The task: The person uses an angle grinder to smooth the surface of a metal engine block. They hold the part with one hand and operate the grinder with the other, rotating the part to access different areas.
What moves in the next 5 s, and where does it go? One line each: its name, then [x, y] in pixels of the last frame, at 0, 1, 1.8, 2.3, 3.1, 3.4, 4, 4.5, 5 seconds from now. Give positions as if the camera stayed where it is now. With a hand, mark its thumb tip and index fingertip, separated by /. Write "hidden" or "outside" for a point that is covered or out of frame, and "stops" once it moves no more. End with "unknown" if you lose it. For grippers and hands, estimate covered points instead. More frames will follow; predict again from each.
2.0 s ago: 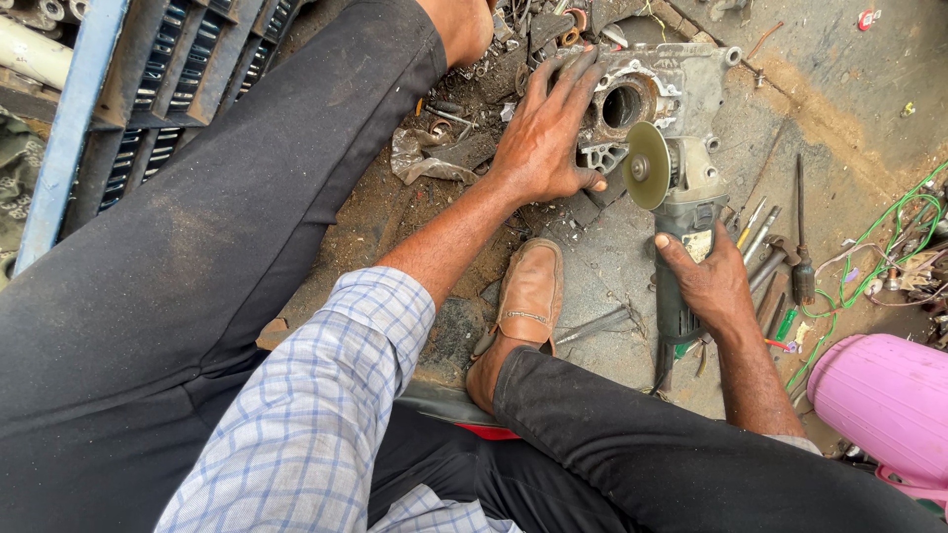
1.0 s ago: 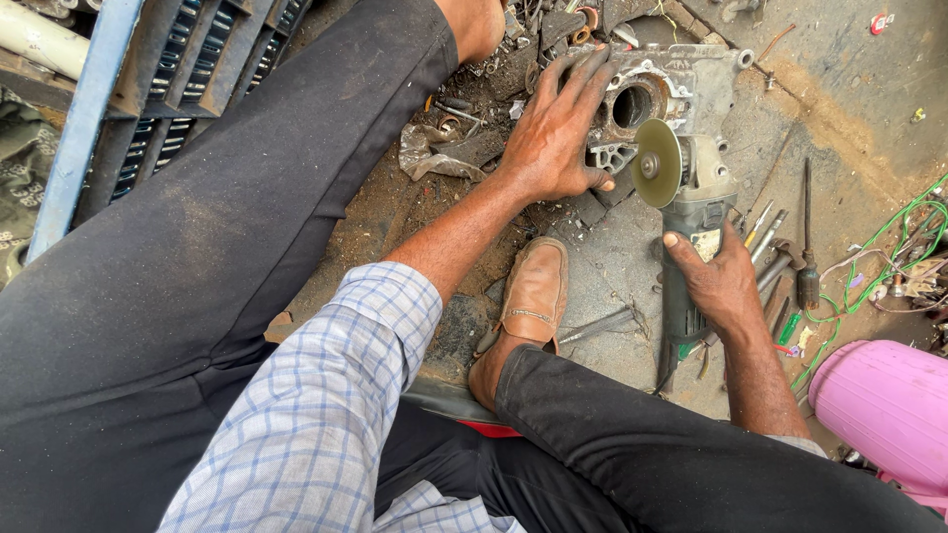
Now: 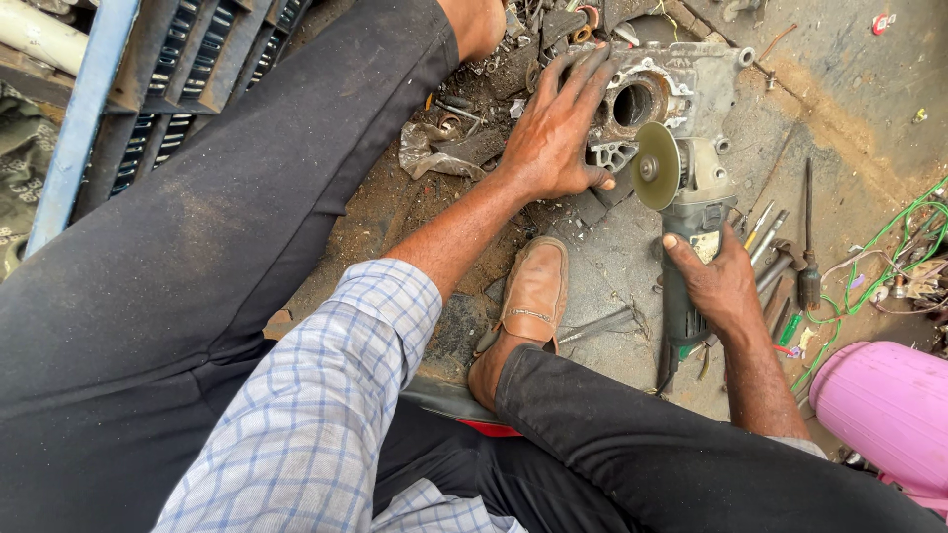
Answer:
angle grinder: [695, 222] [687, 249] [691, 287] [692, 283] [705, 285] [729, 290] [755, 290] [699, 285] [693, 291]
grey metal engine casing: [662, 101] [657, 110] [648, 120] [653, 113] [650, 105] [661, 88] [641, 122] stops
left hand: [604, 189]/[608, 59] [599, 192]/[605, 60] [587, 208]/[608, 66] [588, 171]/[611, 32] [590, 152]/[618, 23] [613, 128]/outside [583, 204]/[589, 85] [589, 208]/[579, 84] [583, 213]/[581, 93]
right hand: [664, 239]/[727, 226] [663, 265]/[704, 247] [663, 298]/[711, 282] [667, 296]/[712, 280] [687, 300]/[713, 285] [710, 306]/[724, 291] [739, 307]/[746, 284] [689, 305]/[700, 290] [683, 308]/[700, 295]

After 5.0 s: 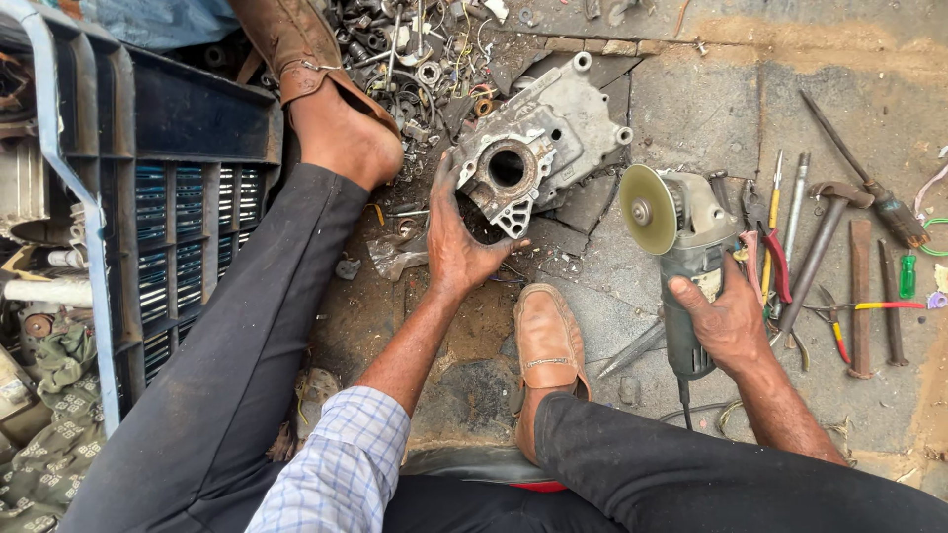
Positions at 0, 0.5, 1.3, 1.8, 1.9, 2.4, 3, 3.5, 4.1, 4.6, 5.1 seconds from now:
angle grinder: [690, 259] [684, 261] [681, 261] [693, 255] [696, 258] [711, 249] [726, 251] [737, 253] [755, 253] [743, 256] [682, 267]
grey metal engine casing: [539, 141] [542, 137] [541, 134] [554, 127] [554, 127] [552, 125] [540, 137] [557, 136] [547, 142] [537, 174] [513, 165]
left hand: [526, 243]/[453, 163] [525, 234]/[456, 169] [522, 237]/[458, 165] [500, 72]/[476, 49] [524, 51]/[499, 34] [567, 222]/[452, 165] [475, 188]/[473, 69] [491, 153]/[451, 83] [585, 206]/[555, 211] [505, 231]/[496, 221] [457, 177]/[442, 178]
right hand: [672, 286]/[715, 255] [664, 286]/[700, 252] [663, 282]/[690, 255] [679, 277]/[714, 254] [680, 278]/[712, 250] [694, 269]/[724, 246] [708, 274]/[733, 252] [720, 274]/[737, 256] [744, 270]/[742, 259] [727, 279]/[736, 260] [666, 289]/[683, 270]

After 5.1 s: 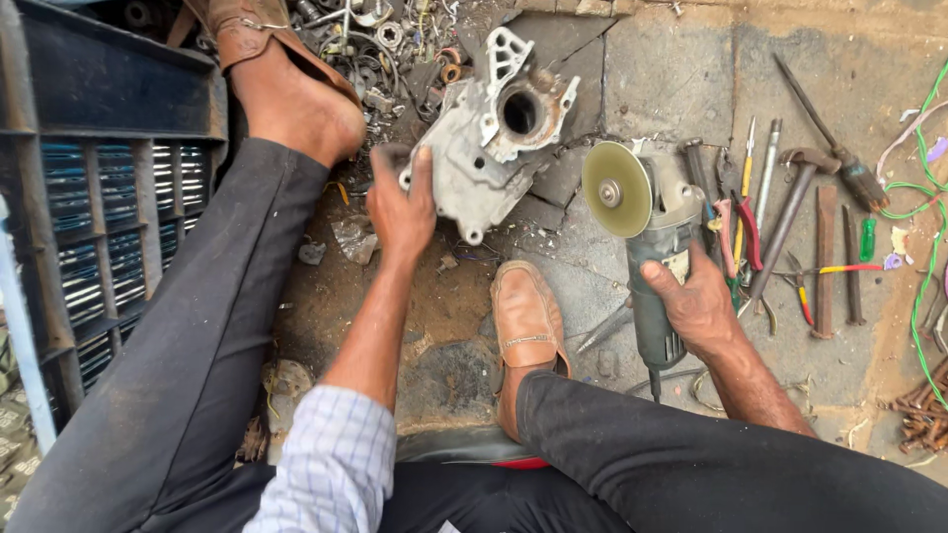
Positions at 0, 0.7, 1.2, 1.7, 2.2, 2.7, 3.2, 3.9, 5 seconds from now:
angle grinder: [659, 244] [615, 194] [613, 178] [616, 173] [610, 170] [607, 169] [608, 172] [615, 169] [628, 200]
grey metal engine casing: [486, 141] [493, 122] [500, 125] [501, 122] [499, 120] [500, 119] [500, 120] [498, 117] [508, 119]
left hand: [428, 154]/[410, 155] [461, 153]/[411, 143] [462, 150]/[411, 140] [463, 147]/[414, 136] [462, 146]/[414, 136] [462, 144]/[413, 135] [460, 143]/[415, 136] [458, 139]/[414, 137] [462, 142]/[415, 127]
right hand: [646, 268]/[658, 248] [602, 225]/[643, 200] [592, 210]/[660, 170] [592, 208]/[660, 167] [586, 203]/[646, 163] [582, 205]/[630, 169] [584, 208]/[635, 166] [588, 208]/[658, 162] [598, 226]/[644, 195]

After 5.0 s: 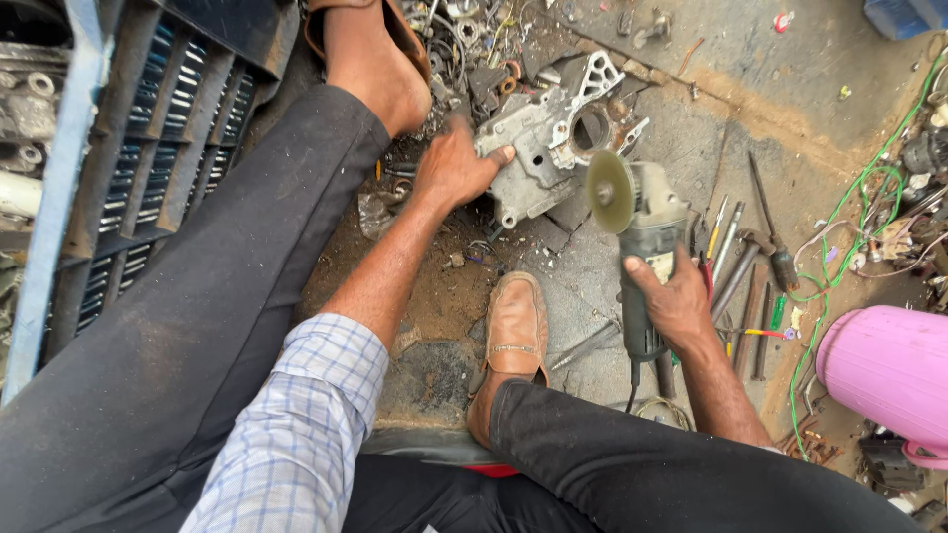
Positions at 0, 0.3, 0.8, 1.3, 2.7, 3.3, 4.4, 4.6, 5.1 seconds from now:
angle grinder: [649, 240] [642, 235] [635, 218] [637, 215] [624, 214] [630, 214] stops
left hand: [508, 153]/[458, 128] [522, 197]/[481, 94] [513, 207]/[502, 93] [514, 206]/[502, 98] [515, 203]/[486, 111] [514, 203]/[484, 124] [514, 201]/[487, 120] stops
right hand: [624, 258]/[656, 239] [619, 254]/[662, 232] [617, 243]/[661, 221] stops

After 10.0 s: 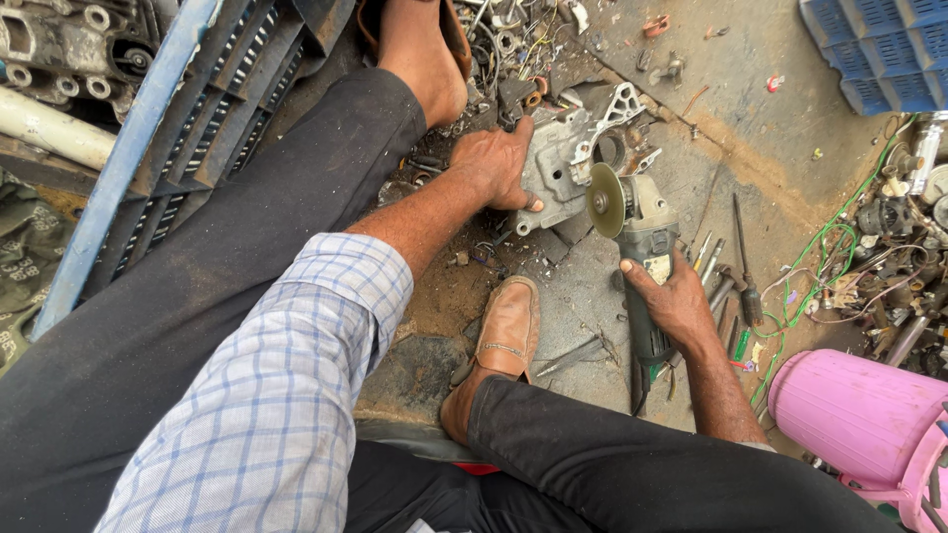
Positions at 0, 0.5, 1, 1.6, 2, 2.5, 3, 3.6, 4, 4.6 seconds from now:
angle grinder: [647, 243] [665, 267] [627, 277] [640, 250] [645, 242] [646, 241] [646, 238] stops
left hand: [533, 217]/[518, 135] [532, 217]/[504, 138] [535, 220]/[499, 136] [533, 215]/[510, 142] [536, 212]/[513, 137] [538, 211]/[517, 131] stops
right hand: [626, 267]/[657, 254] [655, 286]/[655, 277] [615, 292]/[655, 279] [627, 267]/[664, 258] [626, 259]/[643, 248] [628, 259]/[656, 248] [628, 258]/[660, 248] [629, 257]/[654, 243] stops

